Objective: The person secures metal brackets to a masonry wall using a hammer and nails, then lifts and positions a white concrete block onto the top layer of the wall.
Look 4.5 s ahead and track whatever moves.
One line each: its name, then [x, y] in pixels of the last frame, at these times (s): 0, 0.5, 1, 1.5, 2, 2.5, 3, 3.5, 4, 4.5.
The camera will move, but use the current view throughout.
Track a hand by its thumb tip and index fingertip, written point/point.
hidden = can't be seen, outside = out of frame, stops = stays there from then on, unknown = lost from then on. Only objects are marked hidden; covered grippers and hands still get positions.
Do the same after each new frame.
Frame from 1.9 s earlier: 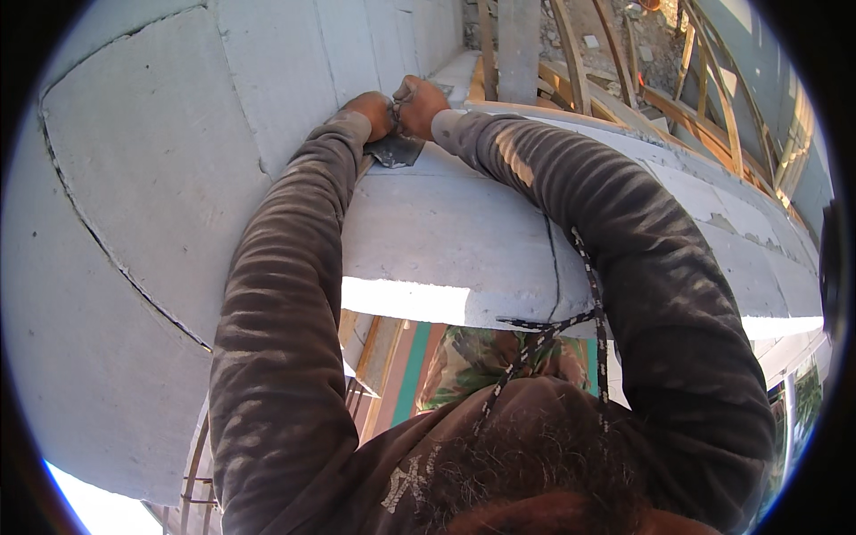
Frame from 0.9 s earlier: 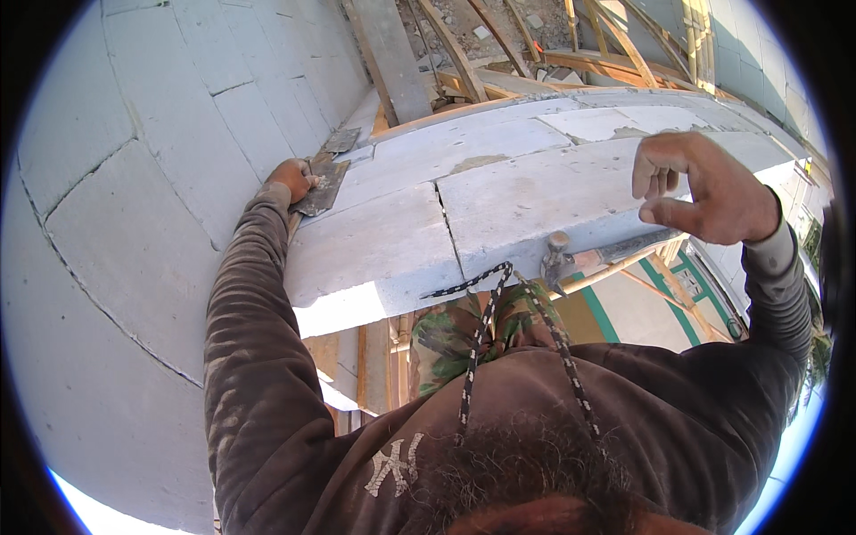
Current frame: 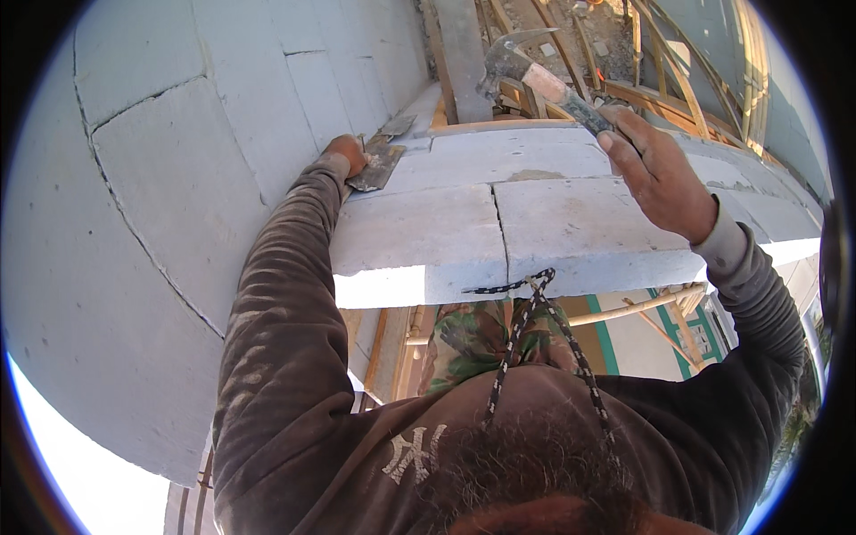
claw hammer: [562, 96] [388, 89] [402, 134] [398, 125] [401, 109] [402, 132] [398, 145] [398, 147] [394, 129] [389, 140]
left hand: [370, 160]/[359, 159] [373, 158]/[360, 159] [369, 162]/[356, 158] [371, 166]/[354, 160] [370, 165]/[351, 157] [361, 164]/[345, 148] stops
right hand: [612, 142]/[604, 132] [409, 120]/[417, 122] [421, 148]/[424, 144] [411, 143]/[423, 149] [413, 136]/[416, 135] [428, 158]/[430, 150] [413, 154]/[418, 161] [414, 168]/[426, 166] [405, 160]/[414, 164] [407, 154]/[416, 156]

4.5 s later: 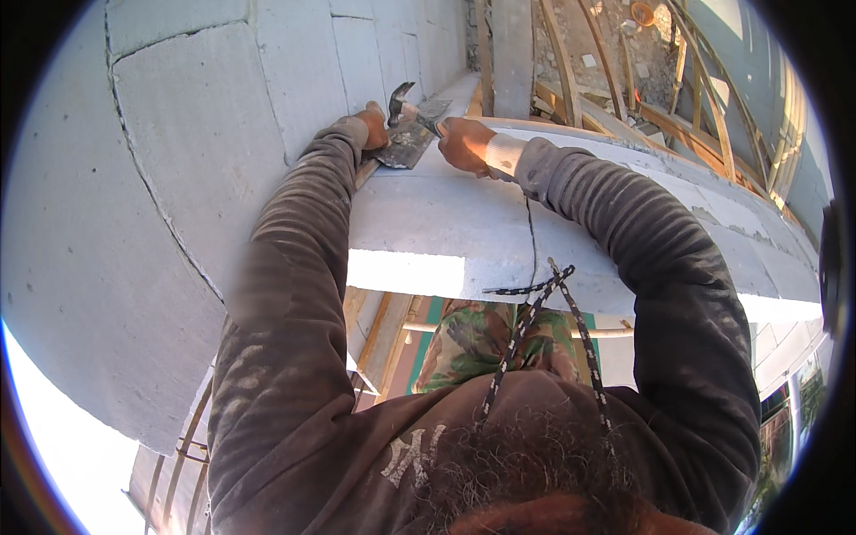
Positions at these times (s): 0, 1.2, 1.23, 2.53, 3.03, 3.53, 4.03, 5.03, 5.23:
claw hammer: [424, 122] [756, 193] [760, 205] [555, 312] [490, 280] [484, 281] [533, 285] [550, 323] [507, 296]
left hand: [385, 144]/[374, 119] [389, 146]/[383, 139] [388, 144]/[383, 136] [580, 275]/[574, 280] [515, 247]/[509, 249] [509, 247]/[502, 250] [551, 269]/[547, 271] [581, 301]/[577, 300] [532, 274]/[527, 273]
right hand: [441, 139]/[449, 143] [754, 216]/[741, 177] [758, 231]/[748, 190] [572, 328]/[566, 321] [590, 251]/[588, 249] [587, 234]/[585, 233] [587, 272]/[586, 269] [595, 307]/[593, 303] [579, 283]/[577, 282]

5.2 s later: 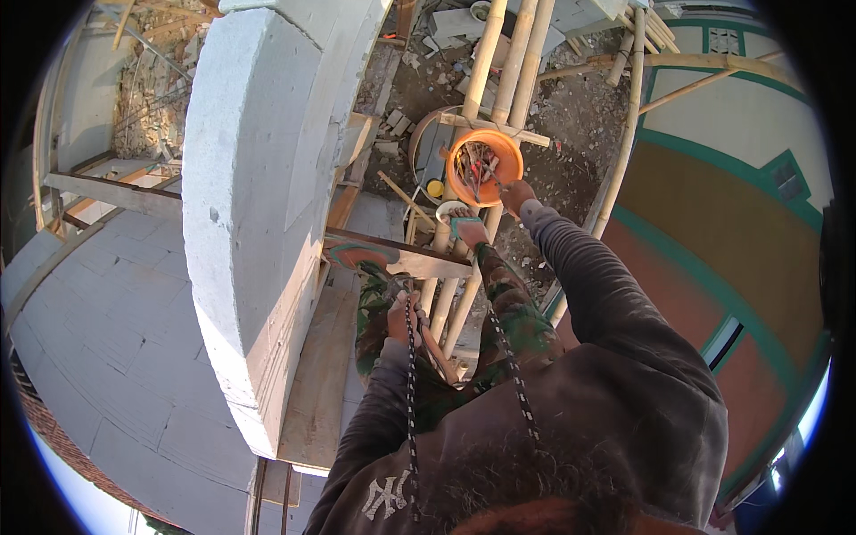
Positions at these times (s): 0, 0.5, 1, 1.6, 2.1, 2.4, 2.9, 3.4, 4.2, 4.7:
claw hammer: [423, 328] [420, 324] [421, 318] [423, 321] [422, 321] [423, 321] [423, 321] [424, 321] [426, 312] [326, 363]
metal pincers: [475, 175] [475, 175] [488, 171] [504, 165] [500, 153] [493, 162] hidden hidden [483, 188] hidden
left hand: [413, 292]/[411, 296] [420, 294]/[419, 296] [421, 294]/[421, 296] [424, 294]/[424, 296] [425, 294]/[424, 297] [425, 294]/[424, 297] [426, 295]/[425, 299] [426, 295]/[427, 298] [419, 292]/[420, 288] [298, 379]/[296, 351]
right hand: [503, 199]/[504, 199] [480, 158]/[482, 160] [466, 177]/[487, 166] [500, 182]/[510, 178] [510, 178]/[516, 156] [510, 188]/[513, 166] [481, 162]/[484, 157] [479, 152]/[483, 154] [448, 296]/[446, 295] [331, 351]/[307, 341]

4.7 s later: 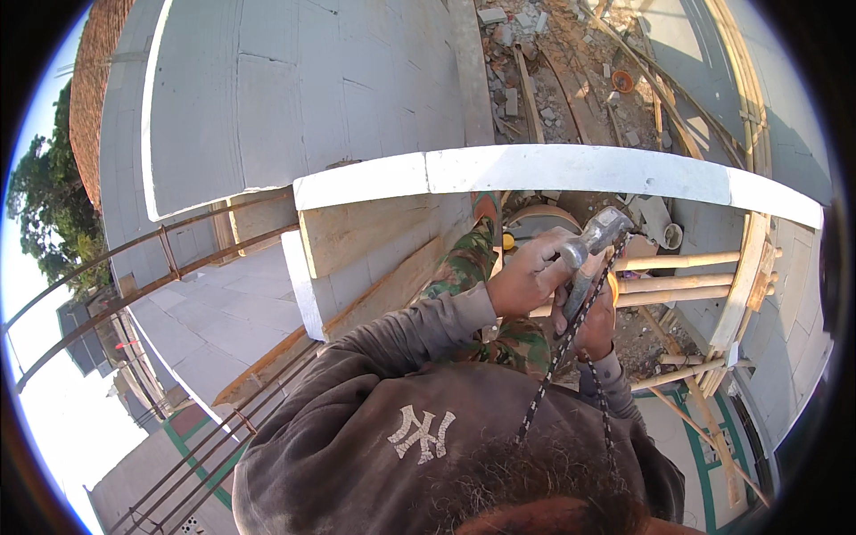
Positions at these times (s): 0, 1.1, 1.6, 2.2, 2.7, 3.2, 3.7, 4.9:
claw hammer: [583, 278] [500, 65] [459, 111] [432, 140] [428, 151] [433, 147] stops
left hand: [575, 264]/[584, 254] [386, 126]/[385, 124] [402, 151]/[403, 148] [405, 157]/[406, 156] stops
right hand: [587, 278]/[575, 253] [520, 89]/[519, 91] [460, 124]/[460, 126] [440, 169]/[441, 169] [434, 180]/[429, 178] [438, 174]/[435, 174] [428, 175]/[426, 174] [430, 173]/[427, 173]

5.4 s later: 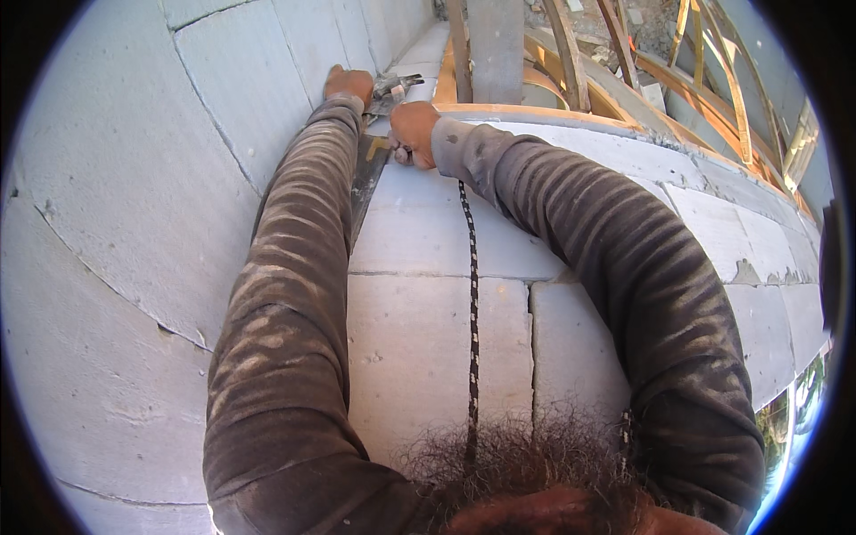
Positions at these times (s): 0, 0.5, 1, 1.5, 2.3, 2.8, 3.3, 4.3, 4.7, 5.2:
claw hammer: [400, 104] [409, 97] [401, 105] [416, 91] [414, 98] [410, 99] [397, 102] [498, 62] [812, 247] [804, 359]
left hand: [359, 91]/[360, 94] [347, 104]/[348, 103] [355, 108]/[356, 99] [353, 99]/[352, 97] [372, 84]/[369, 82] [354, 99]/[351, 97] [355, 98]/[352, 93] [355, 111]/[351, 98] [348, 77]/[349, 78] [286, 99]/[300, 96]
right hand: [409, 150]/[404, 151] [402, 148]/[399, 152] [402, 138]/[401, 138] [400, 153]/[395, 152] [411, 138]/[407, 137] [402, 146]/[397, 145] [387, 123]/[389, 133] [505, 82]/[510, 97] [794, 312]/[788, 302] [755, 392]/[761, 373]

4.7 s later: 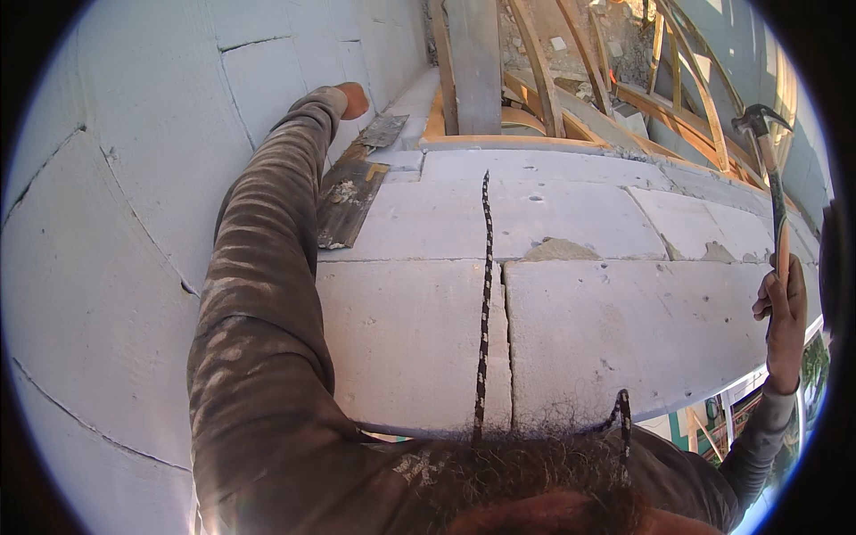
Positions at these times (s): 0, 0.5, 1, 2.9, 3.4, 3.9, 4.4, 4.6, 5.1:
claw hammer: [777, 201] [794, 303] [785, 275] [581, 299] [580, 279] [588, 280] [574, 339] [561, 357] [553, 385]
orange bucket of tools: hidden [593, 284] [593, 284] [593, 284] [593, 284] [595, 283] [580, 345] [566, 364] [565, 386]
left hand: [353, 112]/[353, 114] [307, 119]/[317, 118] [271, 239]/[268, 229] [730, 352]/[738, 308] [735, 359]/[737, 310] [733, 331]/[745, 277] [730, 321]/[739, 271] [730, 323]/[740, 276] [727, 321]/[734, 278]
right hand: [772, 264]/[766, 260] [752, 351]/[754, 334] [747, 321]/[758, 303] [571, 313]/[574, 310] [559, 282]/[565, 275] [577, 286]/[574, 283] [569, 347]/[563, 343] [557, 363]/[552, 363] [561, 388]/[556, 391]

